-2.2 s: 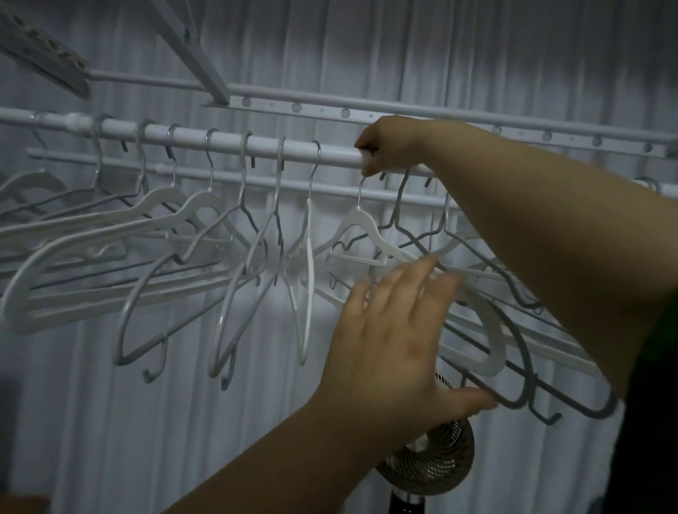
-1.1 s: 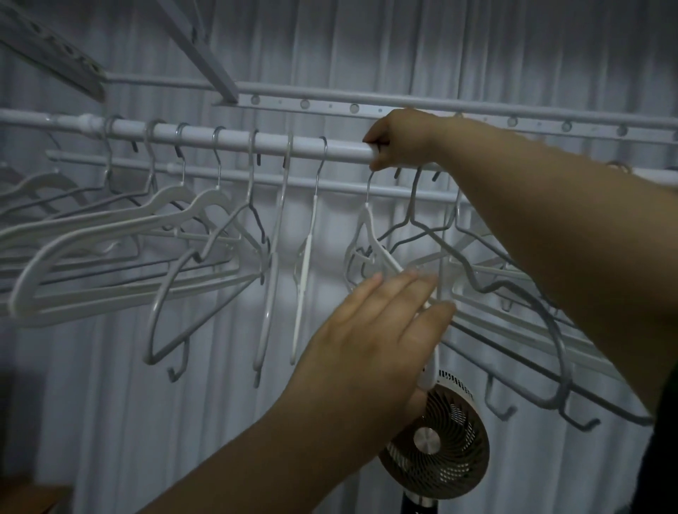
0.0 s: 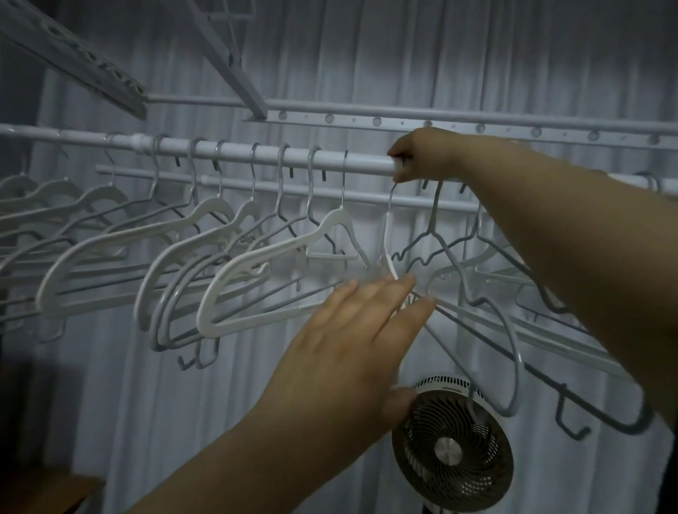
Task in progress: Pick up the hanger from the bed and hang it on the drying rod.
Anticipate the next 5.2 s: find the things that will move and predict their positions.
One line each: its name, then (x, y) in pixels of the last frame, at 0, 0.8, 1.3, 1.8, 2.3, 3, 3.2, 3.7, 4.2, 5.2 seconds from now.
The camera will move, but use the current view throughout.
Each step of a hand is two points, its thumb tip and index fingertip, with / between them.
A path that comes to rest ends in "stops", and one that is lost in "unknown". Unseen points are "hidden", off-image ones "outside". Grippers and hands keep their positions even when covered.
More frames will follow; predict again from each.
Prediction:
white plastic hanger: (392, 276) (400, 289) (400, 289) (400, 289) (400, 289) (400, 289) (400, 289) hidden hidden hidden
white plastic hanger: (291, 273) (283, 262) (309, 263) (329, 265) (313, 260) (307, 277) (307, 277) (307, 277) (307, 277) hidden
white plastic hanger: (201, 263) (201, 263) (201, 263) (201, 263) (201, 263) (201, 263) (201, 263) (197, 261) (247, 271) (258, 266)
white plastic hanger: (138, 254) (138, 254) (138, 254) (138, 254) (138, 254) (138, 254) (138, 254) (138, 254) (138, 254) (179, 255)
left hand: (415, 388)/(420, 296) (223, 296)/(218, 270) (270, 313)/(281, 281) (320, 335)/(329, 303) (317, 357)/(285, 282) (58, 271)/(90, 244) (70, 293)/(108, 256) (95, 320)/(154, 275) (154, 340)/(177, 288) (94, 296)/(104, 249)
right hand: (391, 181)/(390, 169) (331, 157)/(325, 143) (340, 166)/(337, 166) (344, 175)/(334, 157) (328, 169)/(321, 136) (263, 133)/(269, 116) (258, 148)/(265, 131) (258, 156)/(269, 149) (255, 155)/(259, 141) (213, 147)/(215, 146)

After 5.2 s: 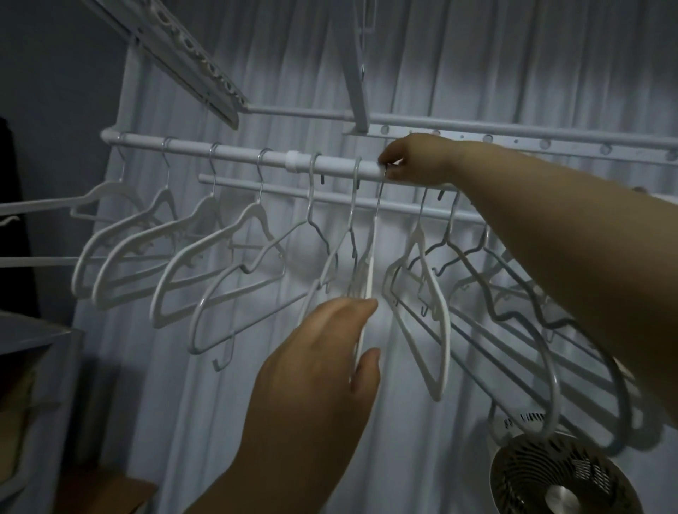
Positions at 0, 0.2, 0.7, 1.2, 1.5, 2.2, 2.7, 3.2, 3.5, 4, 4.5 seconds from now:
white plastic hanger: (367, 286) (368, 285) (352, 284) stops
white plastic hanger: (125, 242) (125, 242) (125, 242) (125, 242) (125, 242) (125, 242) (118, 240) (104, 243) (83, 235) (59, 230) (36, 227)
left hand: (370, 347)/(372, 293) (382, 353)/(374, 296) (279, 341)/(289, 314) (40, 275)/(81, 266) outside outside/(95, 246) (31, 262)/(136, 258) (60, 281)/(115, 288) (19, 260)/(44, 238) outside/(24, 269) (36, 262)/(77, 237)
right hand: (388, 170)/(378, 167) (384, 173)/(377, 167) (370, 161)/(366, 144) (331, 130)/(333, 121) (219, 94)/(229, 87) (152, 133)/(157, 116) (150, 145)/(169, 139) (156, 148)/(170, 140) (158, 145)/(175, 139) (160, 148)/(173, 140) (171, 139)/(185, 119)

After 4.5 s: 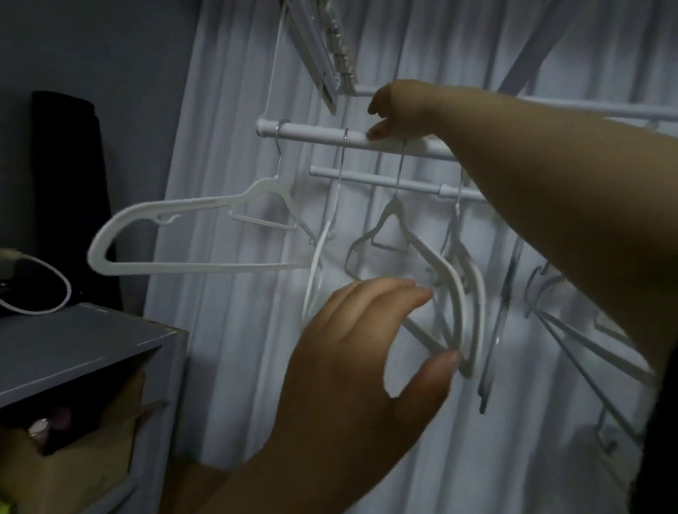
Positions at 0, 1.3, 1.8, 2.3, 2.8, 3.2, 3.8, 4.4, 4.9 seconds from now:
white plastic hanger: (408, 270) (387, 263) (380, 270) stops
white plastic hanger: (464, 286) (464, 286) (464, 286) (467, 280) (505, 285) (487, 283) (505, 286) stops
gray wire hanger: (501, 318) (501, 318) (501, 318) (501, 318) (501, 318) (501, 318) (501, 318) (524, 304) (533, 312)
left hand: (468, 327)/(439, 279) (438, 343)/(416, 269) (491, 331)/(441, 282) (597, 372)/(552, 291) (560, 370)/(528, 272) (518, 359)/(509, 276) (566, 355)/(533, 286) (593, 385)/(540, 356) (618, 388)/(532, 344)
right hand: (363, 132)/(366, 107) (402, 150)/(400, 142) (404, 146)/(411, 118) (462, 158)/(457, 149) (467, 154)/(464, 151) (465, 158)/(461, 154) (512, 136)/(510, 129) (534, 165)/(526, 148) (536, 162)/(527, 142)

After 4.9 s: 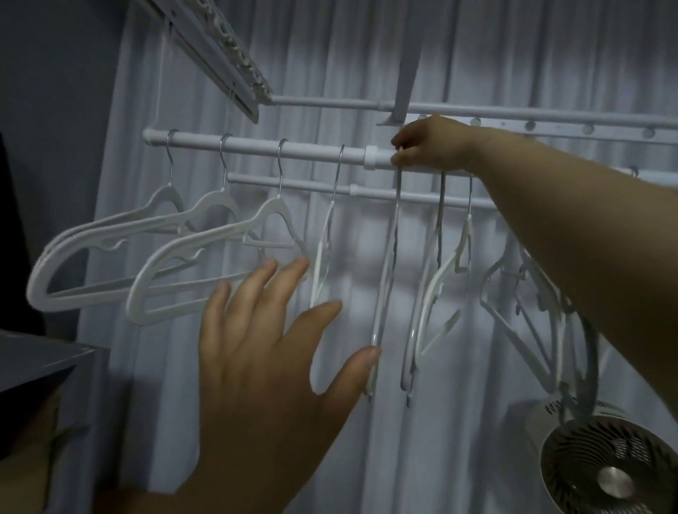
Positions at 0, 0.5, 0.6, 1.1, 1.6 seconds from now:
white plastic hanger: (443, 291) (449, 294) (469, 295) (485, 294) (501, 303)
gray wire hanger: (385, 291) (382, 263) stops
left hand: (372, 342)/(337, 315) (478, 354)/(435, 314) (481, 359)/(437, 320) (486, 357)/(453, 353) (513, 371)/(471, 364)
right hand: (388, 157)/(388, 141) (466, 150)/(457, 150) (466, 158)/(456, 157) (469, 166)/(462, 157) (471, 165)/(463, 155)

